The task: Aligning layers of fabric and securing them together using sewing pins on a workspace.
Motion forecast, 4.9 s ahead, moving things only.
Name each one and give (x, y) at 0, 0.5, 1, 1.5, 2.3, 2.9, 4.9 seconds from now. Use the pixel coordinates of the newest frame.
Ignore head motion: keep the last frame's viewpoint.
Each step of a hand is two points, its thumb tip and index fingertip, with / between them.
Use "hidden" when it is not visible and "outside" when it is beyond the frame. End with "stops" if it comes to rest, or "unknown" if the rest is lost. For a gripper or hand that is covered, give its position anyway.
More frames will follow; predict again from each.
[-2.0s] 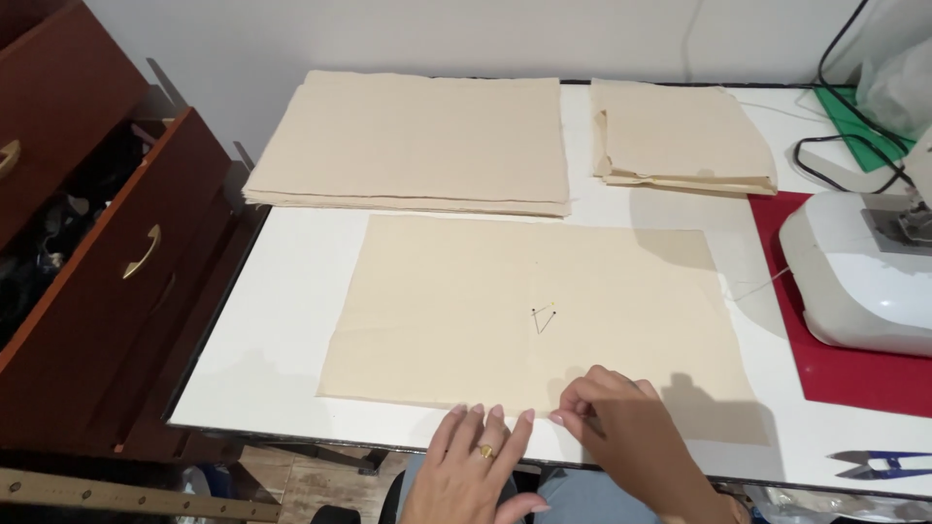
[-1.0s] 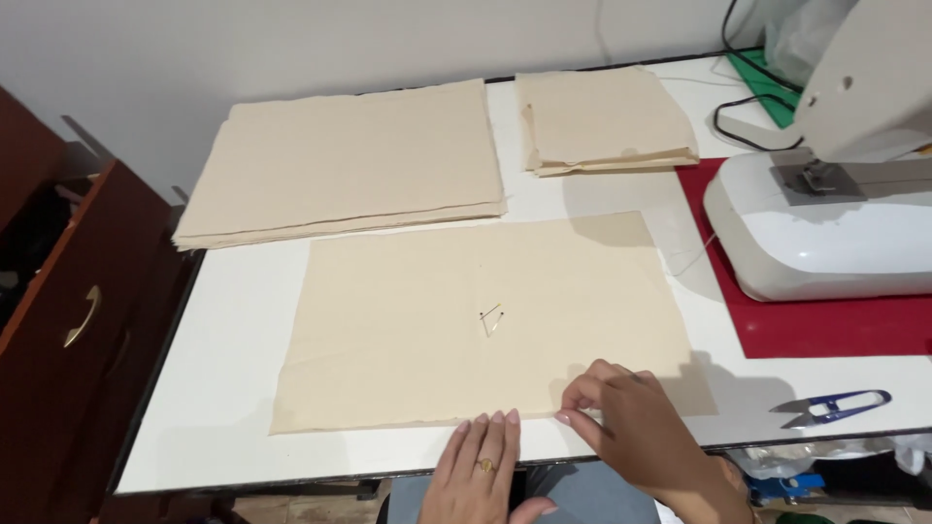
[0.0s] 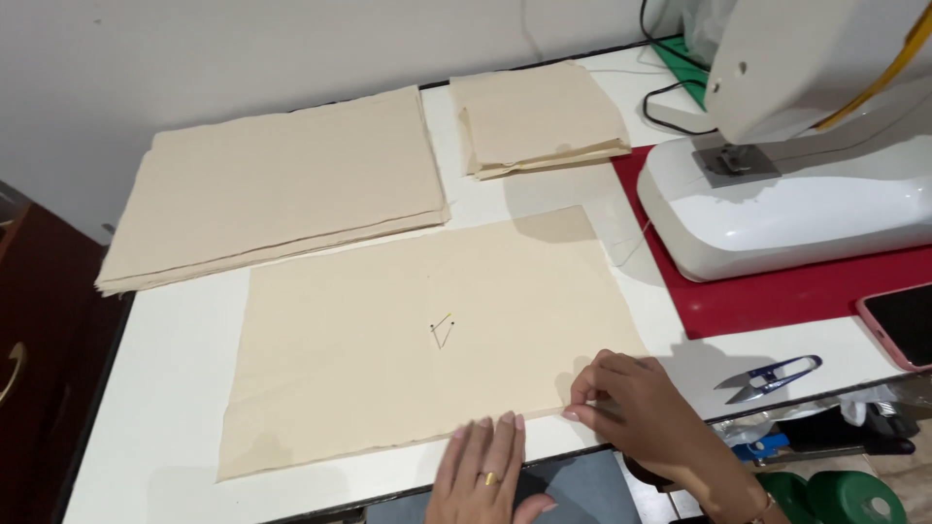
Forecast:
left hand: (560, 501)/(518, 418) (588, 495)/(548, 415) (597, 470)/(576, 411) (630, 474)/(596, 404) (667, 497)/(613, 399) (679, 488)/(631, 392) unknown
right hand: (567, 412)/(577, 407) (587, 409)/(602, 404) (607, 404)/(633, 402) (627, 392)/(642, 396) (641, 391)/(658, 392) (660, 384)/(672, 392) unknown

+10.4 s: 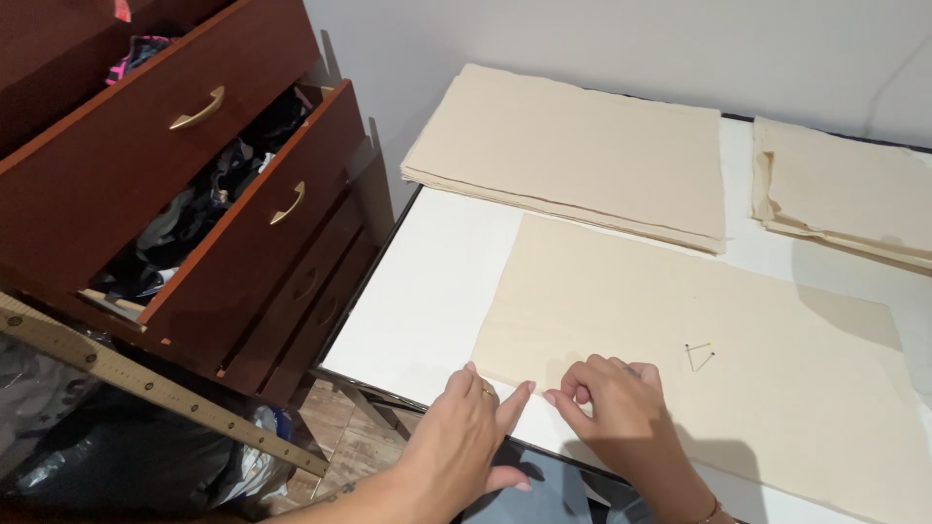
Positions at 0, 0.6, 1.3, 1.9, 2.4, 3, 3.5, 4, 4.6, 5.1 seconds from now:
black-headed sewing pin: (705, 361) (705, 361) (707, 357) hidden hidden hidden hidden (542, 389) stops
left hand: (528, 491)/(534, 382) (542, 509)/(554, 389) (504, 412)/(554, 389) (499, 408)/(553, 387) (508, 418)/(528, 395) (508, 420)/(552, 387) (525, 452)/(516, 375) (528, 451)/(506, 382) (541, 463)/(509, 381) (546, 455)/(522, 389)
right hand: (550, 395)/(571, 410) (573, 403)/(592, 418) (726, 356)/(714, 354) (694, 364)/(696, 366) (565, 397)/(547, 394) (587, 401)/(559, 403) (561, 412)/(549, 393) (563, 407)/(549, 394) (567, 409)/(541, 387) (553, 392)/(550, 394)

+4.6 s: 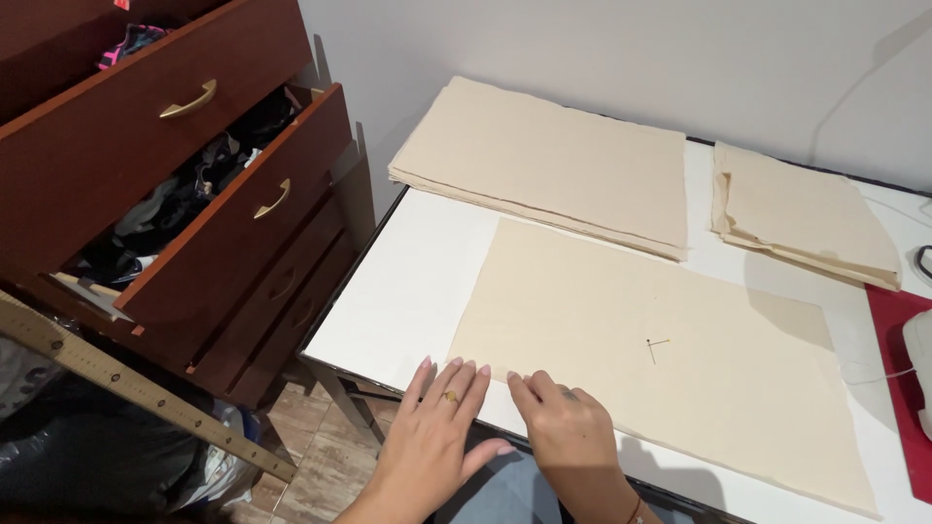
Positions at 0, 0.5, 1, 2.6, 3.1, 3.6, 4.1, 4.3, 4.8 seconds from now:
left hand: (514, 445)/(486, 368) (519, 436)/(498, 375) (519, 432)/(509, 380) (530, 406)/(513, 354) (527, 403)/(514, 357) (524, 401)/(513, 356) (522, 399)/(511, 355) (519, 399)/(507, 365) (539, 437)/(546, 403)
right hand: (540, 397)/(516, 375) (527, 380)/(524, 381) (520, 383)/(522, 379) unknown

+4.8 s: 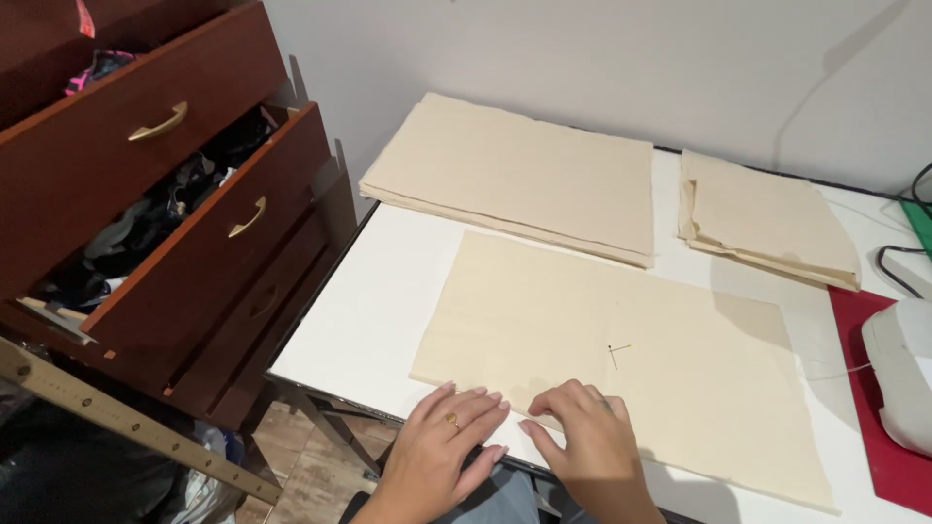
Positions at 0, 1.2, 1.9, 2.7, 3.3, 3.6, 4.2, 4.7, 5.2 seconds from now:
yellow-headed sewing pin: (622, 346) (622, 346) (622, 346) (622, 346) (622, 346) (622, 346) (629, 350) (660, 431) (647, 449)
left hand: (504, 443)/(510, 409) (554, 495)/(529, 405) (579, 510)/(564, 419) outside/(602, 428) outside/(610, 432) outside/(630, 437) outside/(627, 439) outside/(630, 445) outside/(632, 441)
right hand: (525, 423)/(534, 417) (568, 425)/(578, 432) (594, 432)/(607, 443) (631, 447)/(651, 451) (641, 446)/(664, 461) (643, 448)/(669, 459) (639, 349)/(642, 356) (669, 443)/(657, 433) (667, 479)/(650, 455)

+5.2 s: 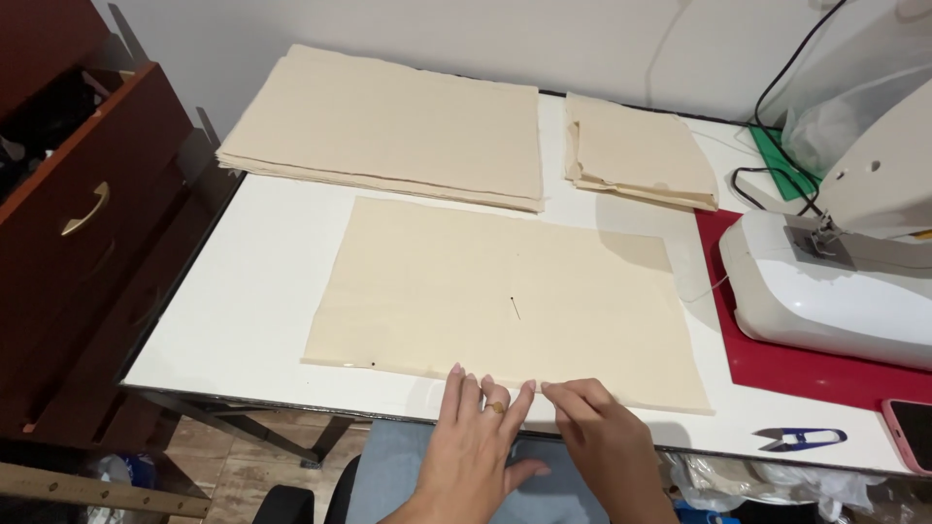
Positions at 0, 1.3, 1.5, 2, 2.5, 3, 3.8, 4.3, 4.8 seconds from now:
cream fabric panel: (510, 301) (514, 300) (517, 301) (508, 299) (482, 290) (449, 282) stops
yellow-headed sewing pin: (537, 387) (533, 382) (533, 379) (450, 362) stops
left hand: (549, 471)/(531, 382) (549, 457)/(518, 380) (553, 453)/(525, 385) (529, 448)/(505, 394) (496, 425)/(470, 365) (497, 436)/(478, 388) (520, 436)/(486, 363) (523, 434)/(506, 367) (540, 454)/(513, 367)
right hand: (565, 410)/(548, 392) (554, 387)/(543, 381) (552, 385)/(543, 381) (554, 411)/(549, 381) (521, 412)/(511, 368) (512, 404)/(516, 385) (507, 368)/(516, 377) (526, 374)/(536, 380) (552, 380)/(558, 383)

